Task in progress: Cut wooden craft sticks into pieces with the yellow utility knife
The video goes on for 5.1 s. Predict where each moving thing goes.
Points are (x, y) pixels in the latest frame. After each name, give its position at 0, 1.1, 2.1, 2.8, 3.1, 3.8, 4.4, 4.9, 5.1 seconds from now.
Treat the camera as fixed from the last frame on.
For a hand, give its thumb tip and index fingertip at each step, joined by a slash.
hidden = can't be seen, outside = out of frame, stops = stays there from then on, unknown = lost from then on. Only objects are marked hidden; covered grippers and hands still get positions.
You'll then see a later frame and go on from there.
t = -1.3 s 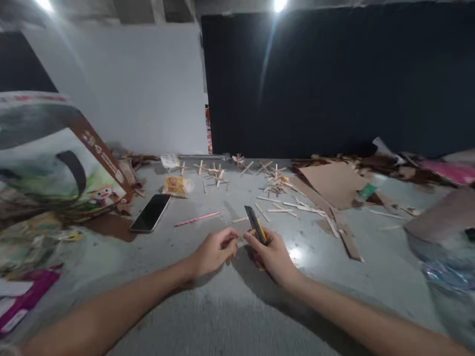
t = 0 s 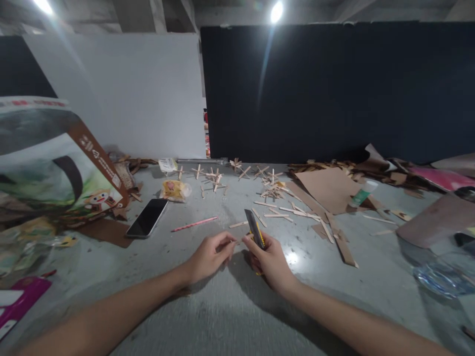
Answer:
yellow utility knife: (257, 231) (254, 233) (244, 243) stops
short wooden craft stick: (237, 240) (229, 237) (219, 227) stops
left hand: (237, 245)/(236, 248) (233, 234)/(229, 242) (227, 230)/(222, 225) (226, 231)/(223, 225) (227, 232)/(223, 225) (228, 233)/(224, 226) (229, 231)/(222, 225) (229, 231)/(220, 227) (229, 231)/(219, 228)
right hand: (244, 236)/(248, 244) (242, 237)/(246, 243) (242, 249)/(232, 238) stops

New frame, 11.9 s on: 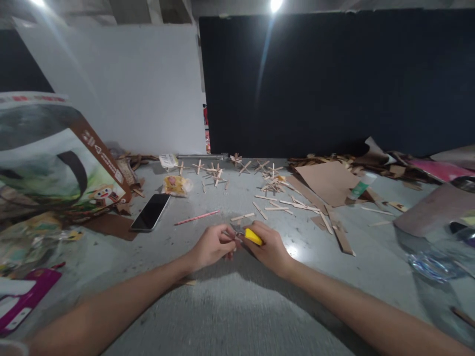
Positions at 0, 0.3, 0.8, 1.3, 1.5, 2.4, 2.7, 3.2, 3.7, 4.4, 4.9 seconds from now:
yellow utility knife: (252, 236) (246, 240) (240, 238) (239, 234) (239, 233) (245, 231) (253, 222) (251, 227) (254, 221) (257, 221) (249, 231)
left hand: (242, 245)/(234, 242) (240, 249)/(236, 240) (245, 248)/(236, 239) (245, 248)/(233, 257) (245, 247)/(232, 257) (241, 237)/(231, 232) (243, 237)/(232, 234) (245, 245)/(235, 242) (239, 234)/(236, 236) (242, 236)/(237, 234) (241, 236)/(235, 231)
right hand: (241, 236)/(242, 239) (240, 241)/(236, 238) (240, 241)/(235, 236) (240, 239)/(236, 235) (240, 239)/(236, 235) (241, 235)/(240, 236) (244, 227)/(242, 226) (239, 234)/(244, 239) (243, 229)/(247, 233) (247, 224)/(248, 226) (241, 234)/(241, 234)

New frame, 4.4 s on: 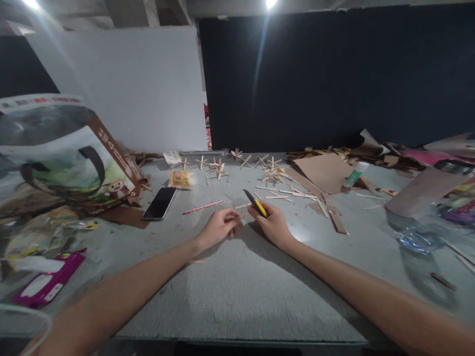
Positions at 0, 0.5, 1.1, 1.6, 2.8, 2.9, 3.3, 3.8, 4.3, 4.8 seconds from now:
yellow utility knife: (258, 206) (251, 216) (248, 216) (247, 216) (245, 219) (244, 217) (259, 221) (260, 229) (260, 231) (256, 230)
short wooden craft stick: (237, 215) (235, 216) (237, 219) (236, 219) (231, 200) (230, 200) (224, 199) (230, 202) stops
left hand: (246, 219)/(241, 219) (245, 217)/(238, 216) (247, 229)/(245, 222) (242, 230)/(249, 209) (237, 207)/(230, 207) (237, 206)/(229, 207) (233, 205)/(225, 205) (238, 210)/(231, 204) stops
right hand: (250, 209)/(250, 212) (244, 218)/(244, 219) (244, 218)/(241, 218) (243, 219)/(240, 218) (254, 219)/(241, 208) (250, 217)/(242, 207) (244, 206)/(240, 202) (244, 219)/(240, 211) (244, 223)/(238, 214) (243, 222)/(235, 217)

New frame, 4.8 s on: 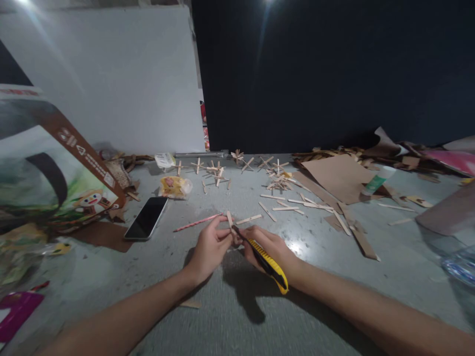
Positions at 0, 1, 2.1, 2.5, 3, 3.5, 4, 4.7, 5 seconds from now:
yellow utility knife: (266, 259) (274, 252) (266, 248) (275, 248) (272, 258) (273, 259) (268, 263) (271, 255) (269, 256)
left hand: (242, 233)/(234, 224) (238, 226)/(227, 222) (239, 228)/(235, 232) (236, 224)/(231, 228) (244, 235)/(238, 224) stops
right hand: (247, 247)/(238, 241) (251, 237)/(248, 234) (245, 236)/(242, 235) (252, 233)/(248, 222) (250, 242)/(241, 238) (250, 242)/(239, 239) (247, 245)/(237, 244) (246, 236)/(242, 237) (245, 238)/(239, 235)

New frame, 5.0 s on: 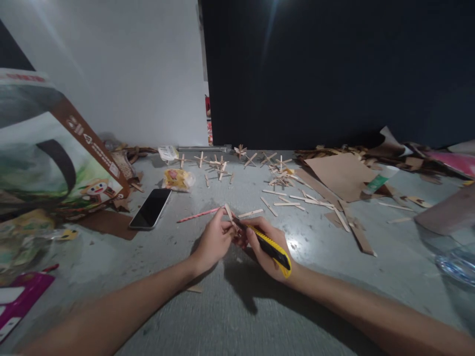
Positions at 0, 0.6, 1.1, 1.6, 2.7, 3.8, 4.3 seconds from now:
yellow utility knife: (269, 246) (273, 258) (272, 275) (267, 242) (272, 238) (267, 247) (262, 251)
short wooden craft stick: (229, 215) (227, 214) (226, 218) (240, 226) (239, 221) (231, 219) (227, 214)
left hand: (244, 228)/(235, 221) (244, 222)/(232, 220) (237, 213)/(232, 221) (249, 232)/(249, 241) (239, 217)/(239, 231) (244, 221)/(236, 231) (238, 216)/(232, 226)
right hand: (247, 229)/(241, 227) (251, 246)/(242, 241) (250, 262)/(240, 254) (245, 230)/(240, 226) (251, 226)/(251, 221) (246, 238)/(246, 233) (244, 243)/(240, 237)

